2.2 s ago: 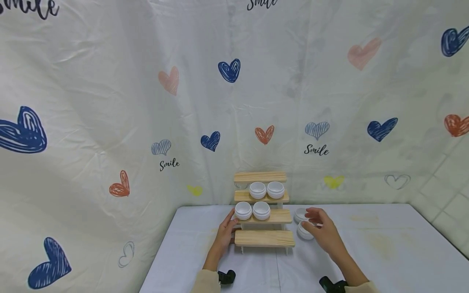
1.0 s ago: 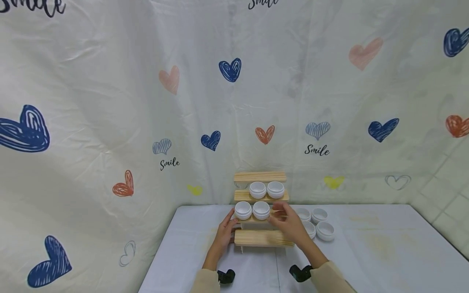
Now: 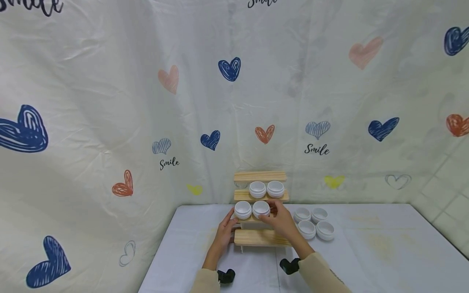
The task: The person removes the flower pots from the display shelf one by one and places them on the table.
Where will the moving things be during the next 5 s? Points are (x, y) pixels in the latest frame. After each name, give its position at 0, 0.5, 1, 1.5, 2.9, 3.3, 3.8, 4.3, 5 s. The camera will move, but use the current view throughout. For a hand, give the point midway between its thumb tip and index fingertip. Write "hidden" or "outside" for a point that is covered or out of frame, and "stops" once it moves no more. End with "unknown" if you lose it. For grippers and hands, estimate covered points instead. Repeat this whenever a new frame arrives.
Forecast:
small white flower pot: (261, 210) (261, 210) (262, 210) (263, 211) (267, 212) (269, 213) (280, 218) (287, 223) (299, 230)
right hand: (268, 209) (268, 210) (268, 210) (269, 210) (273, 211) (276, 213) (285, 218) (294, 222) (305, 230)

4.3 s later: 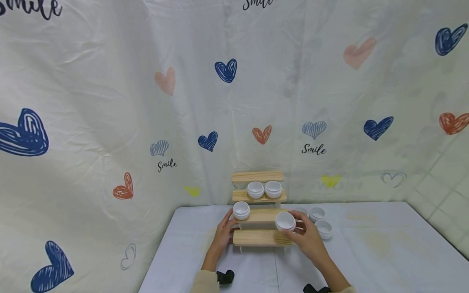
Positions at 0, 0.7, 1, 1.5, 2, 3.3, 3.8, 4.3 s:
small white flower pot: (285, 222) (297, 229) (302, 232) (307, 238) (309, 241) stops
right hand: (292, 221) (303, 228) (309, 232) (314, 238) (316, 241) stops

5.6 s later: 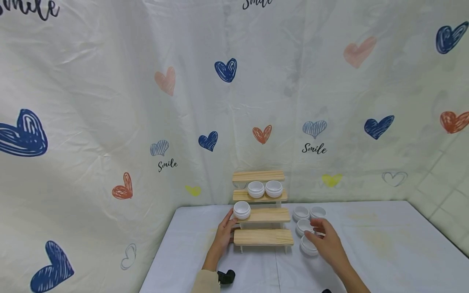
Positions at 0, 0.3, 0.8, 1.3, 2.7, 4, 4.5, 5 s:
right hand: (314, 226) (302, 222) (280, 218) (265, 215) (248, 210) (252, 212) (254, 212) (256, 211)

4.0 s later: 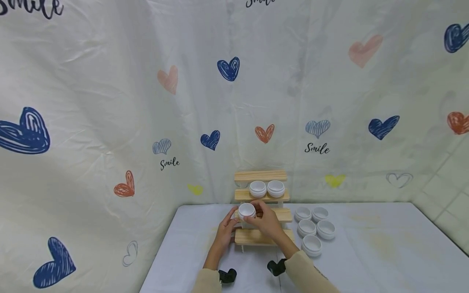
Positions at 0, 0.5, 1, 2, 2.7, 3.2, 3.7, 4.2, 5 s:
small white flower pot: (247, 212) (249, 212) (251, 213) (257, 220) (271, 227) (286, 230) (300, 230) (312, 232) (325, 233)
right hand: (253, 211) (256, 212) (257, 211) (262, 217) (277, 225) (293, 229) (307, 229) (318, 230) (333, 230)

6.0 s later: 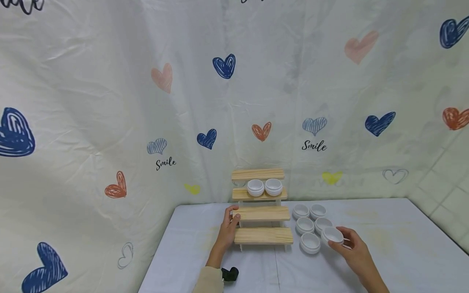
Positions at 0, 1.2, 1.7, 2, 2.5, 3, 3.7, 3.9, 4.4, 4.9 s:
right hand: (339, 236) (339, 242) (338, 242) (338, 243) (338, 242) (338, 242) (342, 237) (345, 233) (311, 226) (292, 209)

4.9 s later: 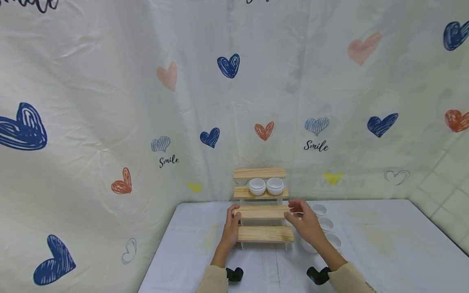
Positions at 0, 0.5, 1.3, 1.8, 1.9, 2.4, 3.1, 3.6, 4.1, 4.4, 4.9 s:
small white flower pot: (276, 186) (276, 186) (275, 186) (275, 186) (275, 186) (276, 187) (277, 188) (276, 188) (277, 192) (277, 195) (277, 200)
right hand: (293, 208) (289, 190) (281, 184) (281, 184) (281, 185) (282, 186) (281, 186) (282, 187) (282, 191) (282, 193) (282, 198)

